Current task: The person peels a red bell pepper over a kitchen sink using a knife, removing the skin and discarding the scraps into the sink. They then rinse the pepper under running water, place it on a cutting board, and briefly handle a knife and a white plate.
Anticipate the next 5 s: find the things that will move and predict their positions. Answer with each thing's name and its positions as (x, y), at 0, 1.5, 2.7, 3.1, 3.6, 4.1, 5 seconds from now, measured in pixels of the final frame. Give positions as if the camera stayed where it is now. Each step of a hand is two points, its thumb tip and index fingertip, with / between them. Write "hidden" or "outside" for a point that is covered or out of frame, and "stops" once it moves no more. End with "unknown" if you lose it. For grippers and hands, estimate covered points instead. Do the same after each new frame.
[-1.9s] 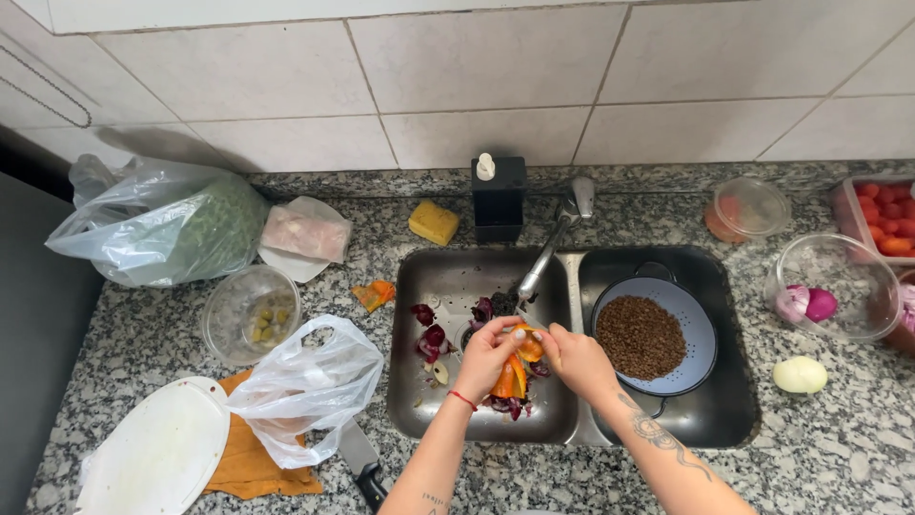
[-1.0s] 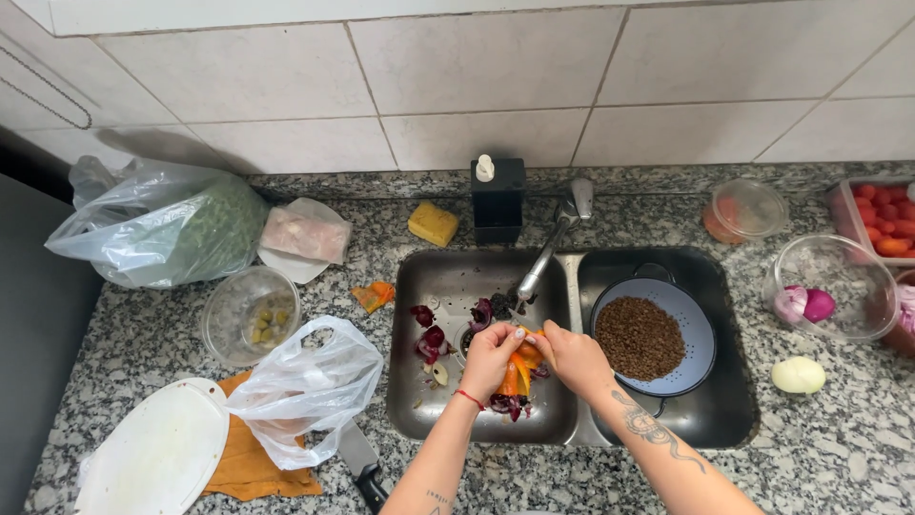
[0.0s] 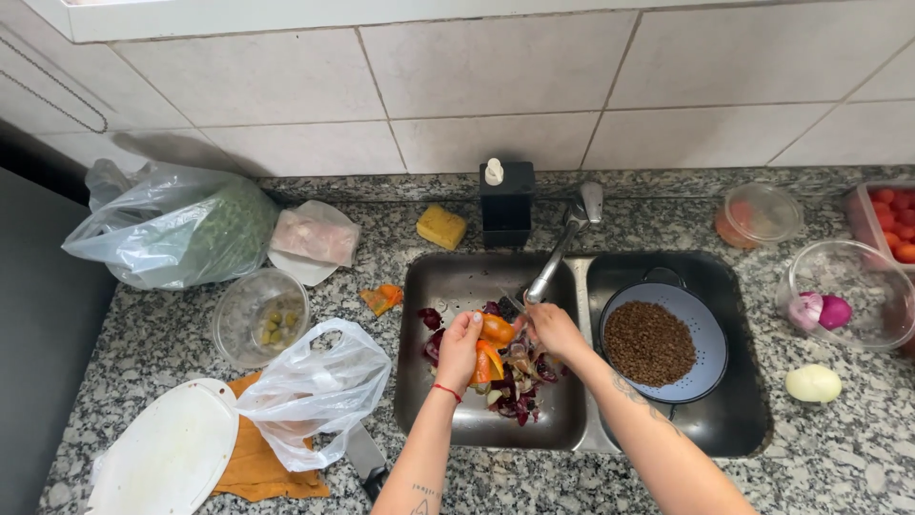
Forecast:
red-orange bell pepper: (492, 345) (531, 331) (464, 371) (515, 331) (517, 339) (521, 351) (522, 351)
small knife with cream handle: (519, 308) hidden (414, 286) (471, 299) (548, 317) (536, 324) (532, 322)
left hand: (477, 317)/(486, 321) (521, 305)/(520, 314) (457, 363)/(454, 353) (512, 322)/(507, 311) (521, 324)/(523, 309) (529, 334)/(530, 323) (530, 329)/(528, 324)
right hand: (525, 299)/(519, 327) (541, 310)/(550, 309) (406, 304)/(415, 306) (523, 323)/(525, 312) (524, 329)/(539, 319) (537, 341)/(556, 342) (537, 338)/(554, 345)

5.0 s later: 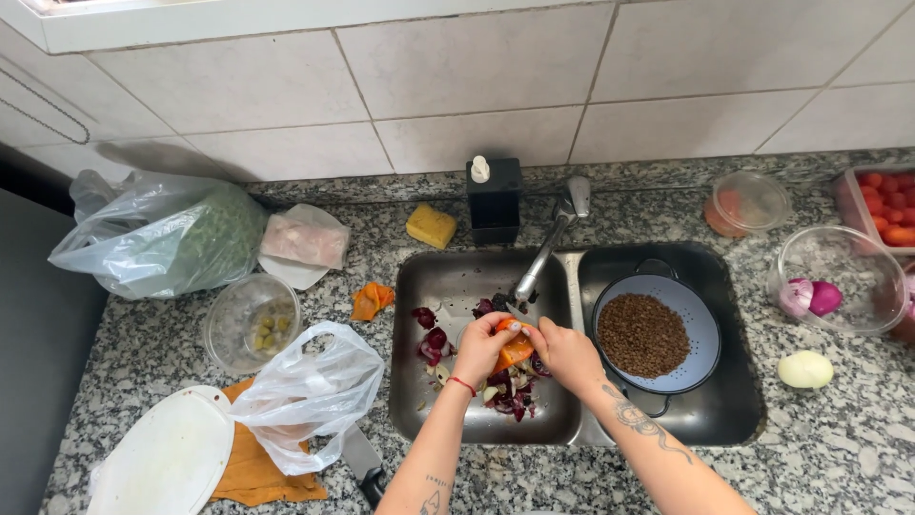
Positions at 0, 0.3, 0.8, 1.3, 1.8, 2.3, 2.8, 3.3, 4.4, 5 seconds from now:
red-orange bell pepper: (513, 346) (515, 344) (513, 350) (513, 346) (512, 348) (487, 333) (504, 329) stops
small knife with cream handle: (523, 318) (523, 315) (520, 326) (522, 317) (519, 323) (495, 285) (510, 298) (527, 314) (521, 318) (522, 311)
left hand: (520, 324)/(519, 319) (516, 322)/(518, 319) (517, 328)/(515, 329) (511, 319)/(515, 322) (517, 319)/(517, 325) (481, 313)/(478, 306) (496, 304)/(496, 298) (510, 322)/(507, 317) (516, 323)/(514, 324) (500, 306)/(509, 315)
right hand: (528, 333)/(546, 340) (529, 330)/(546, 340) (530, 337)/(546, 342) (524, 328)/(541, 350) (522, 330)/(537, 339) (510, 291)/(516, 321) (504, 312)/(507, 312) (518, 326)/(540, 340) (522, 330)/(543, 340) (521, 321)/(531, 337)

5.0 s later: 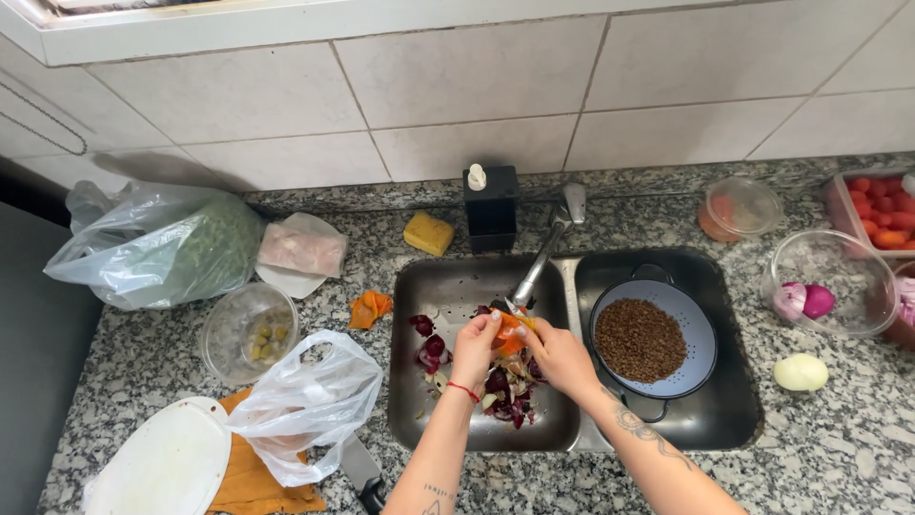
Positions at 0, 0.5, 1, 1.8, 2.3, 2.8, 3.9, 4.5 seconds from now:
red-orange bell pepper: (509, 335) (516, 343) (519, 345) (505, 345) (491, 345) (493, 341) (537, 327) (509, 330)
small knife with cream handle: (520, 316) (521, 317) (522, 319) (518, 317) (508, 304) (518, 314) (574, 356) (540, 358)
left hand: (498, 312)/(507, 320) (512, 320)/(516, 325) (514, 322)/(519, 326) (501, 323)/(507, 328) (469, 320)/(480, 328) (493, 331)/(489, 315) (530, 322)/(522, 305) (500, 311)/(506, 313)
right hand: (520, 326)/(530, 343) (519, 332)/(541, 336) (521, 332)/(534, 337) (522, 318)/(541, 350) (518, 308)/(530, 333) (533, 333)/(528, 320) (543, 313)/(542, 314) (514, 307)/(518, 313)

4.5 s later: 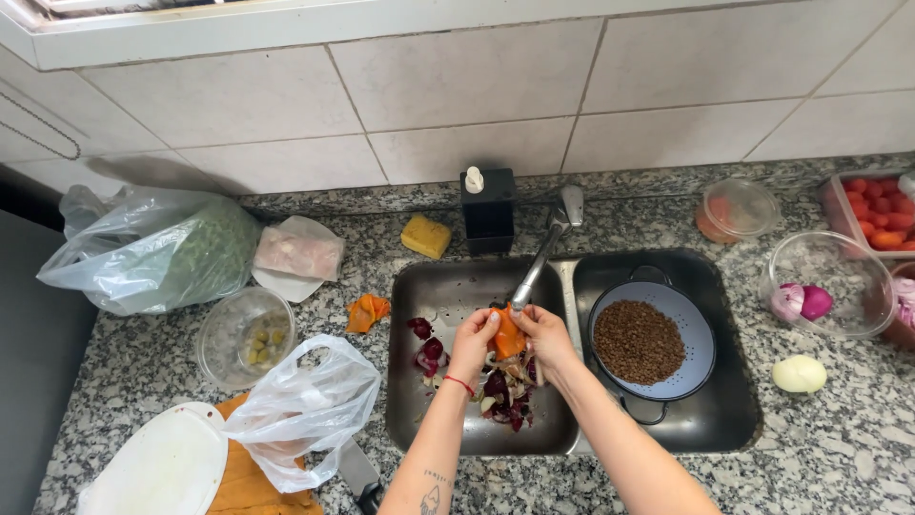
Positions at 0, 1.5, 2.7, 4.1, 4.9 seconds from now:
red-orange bell pepper: (506, 332) (489, 326) (508, 333) (515, 357) (470, 343)
small knife with cream handle: (538, 360) (547, 363) (564, 366) hidden (598, 350)
left hand: (497, 313)/(503, 315) (491, 327)/(471, 313) (502, 314)/(505, 306) (518, 367)/(508, 344) (467, 330)/(469, 330)
right hand: (511, 309)/(515, 315) (511, 319)/(516, 319) (519, 324)/(525, 314) (521, 362)/(528, 351) (581, 318)/(590, 320)

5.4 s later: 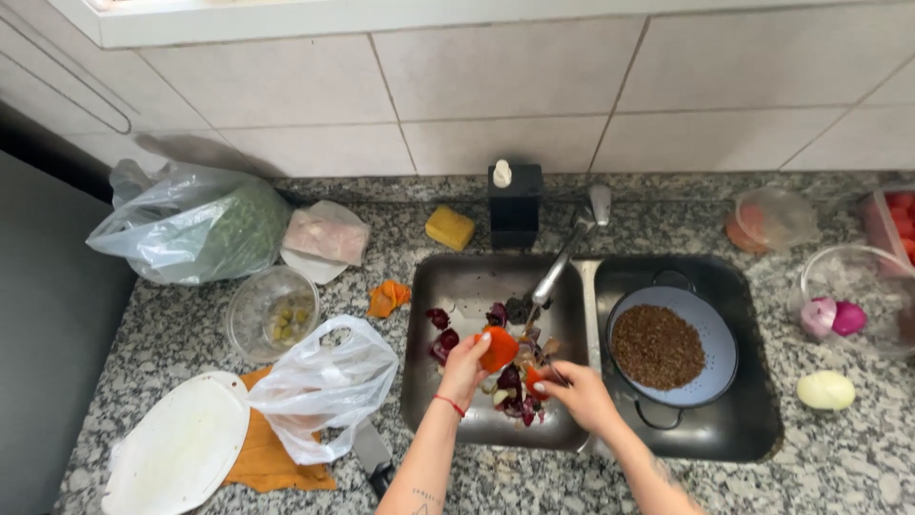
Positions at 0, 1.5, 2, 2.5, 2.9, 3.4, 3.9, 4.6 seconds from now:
red-orange bell pepper: (496, 348) (492, 353) (454, 359) (434, 386) (354, 431) (322, 418) (367, 355) (370, 309)
small knife with cream handle: (549, 368) (604, 260) (586, 433) (596, 492) (604, 496) stops
translucent white plastic bag: (326, 386) (326, 386) (326, 386) (326, 386) (326, 386) (503, 314) (503, 325) (503, 325)
left hand: (489, 335)/(499, 333) (499, 355)/(492, 344) (456, 355)/(450, 346) (431, 401)/(422, 388) (350, 441)/(338, 428) (293, 433)/(293, 418) (341, 364)/(340, 349) (132, 436)/(131, 416)
right hand: (538, 385)/(537, 381) (614, 270)/(608, 244) (607, 453)/(592, 429) (591, 477)/(585, 450) (387, 421)/(361, 368) (519, 367)/(535, 336) (335, 471)/(361, 438) (355, 314)/(370, 294)

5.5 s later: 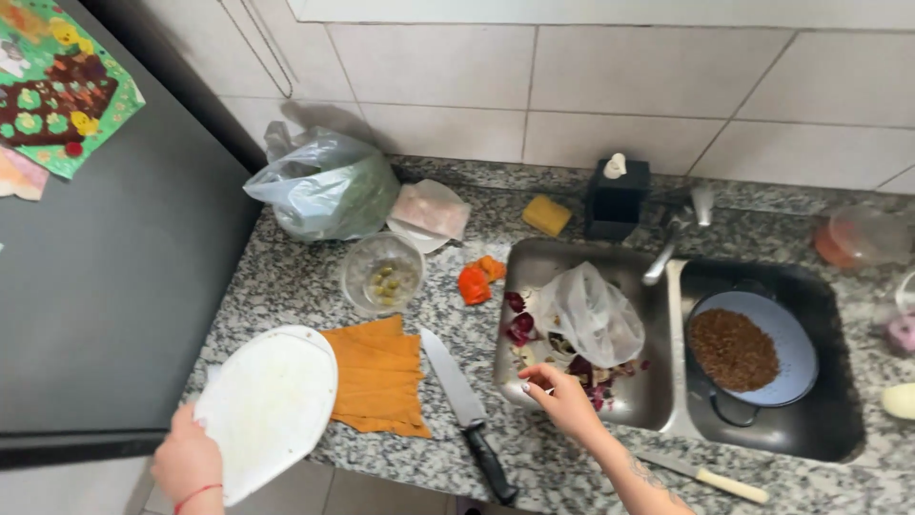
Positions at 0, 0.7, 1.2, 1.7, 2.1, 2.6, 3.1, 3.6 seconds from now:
white oval cutting board: (266, 411) (232, 379) (341, 358) (462, 370) (542, 356) (594, 372) (640, 332) (597, 332)
crumpled white paper towel: (213, 373) hidden hidden hidden (477, 349) (423, 336) (344, 357) (383, 352)
left hand: (193, 429)/(196, 408) (168, 413)/(158, 386) (275, 393)/(268, 369) (402, 388)/(398, 370) (464, 352)/(473, 344) (401, 360)/(393, 347) (332, 381)/(332, 357) (660, 331)/(659, 306)
right hand: (527, 387)/(522, 381) (711, 249)/(735, 227) unknown

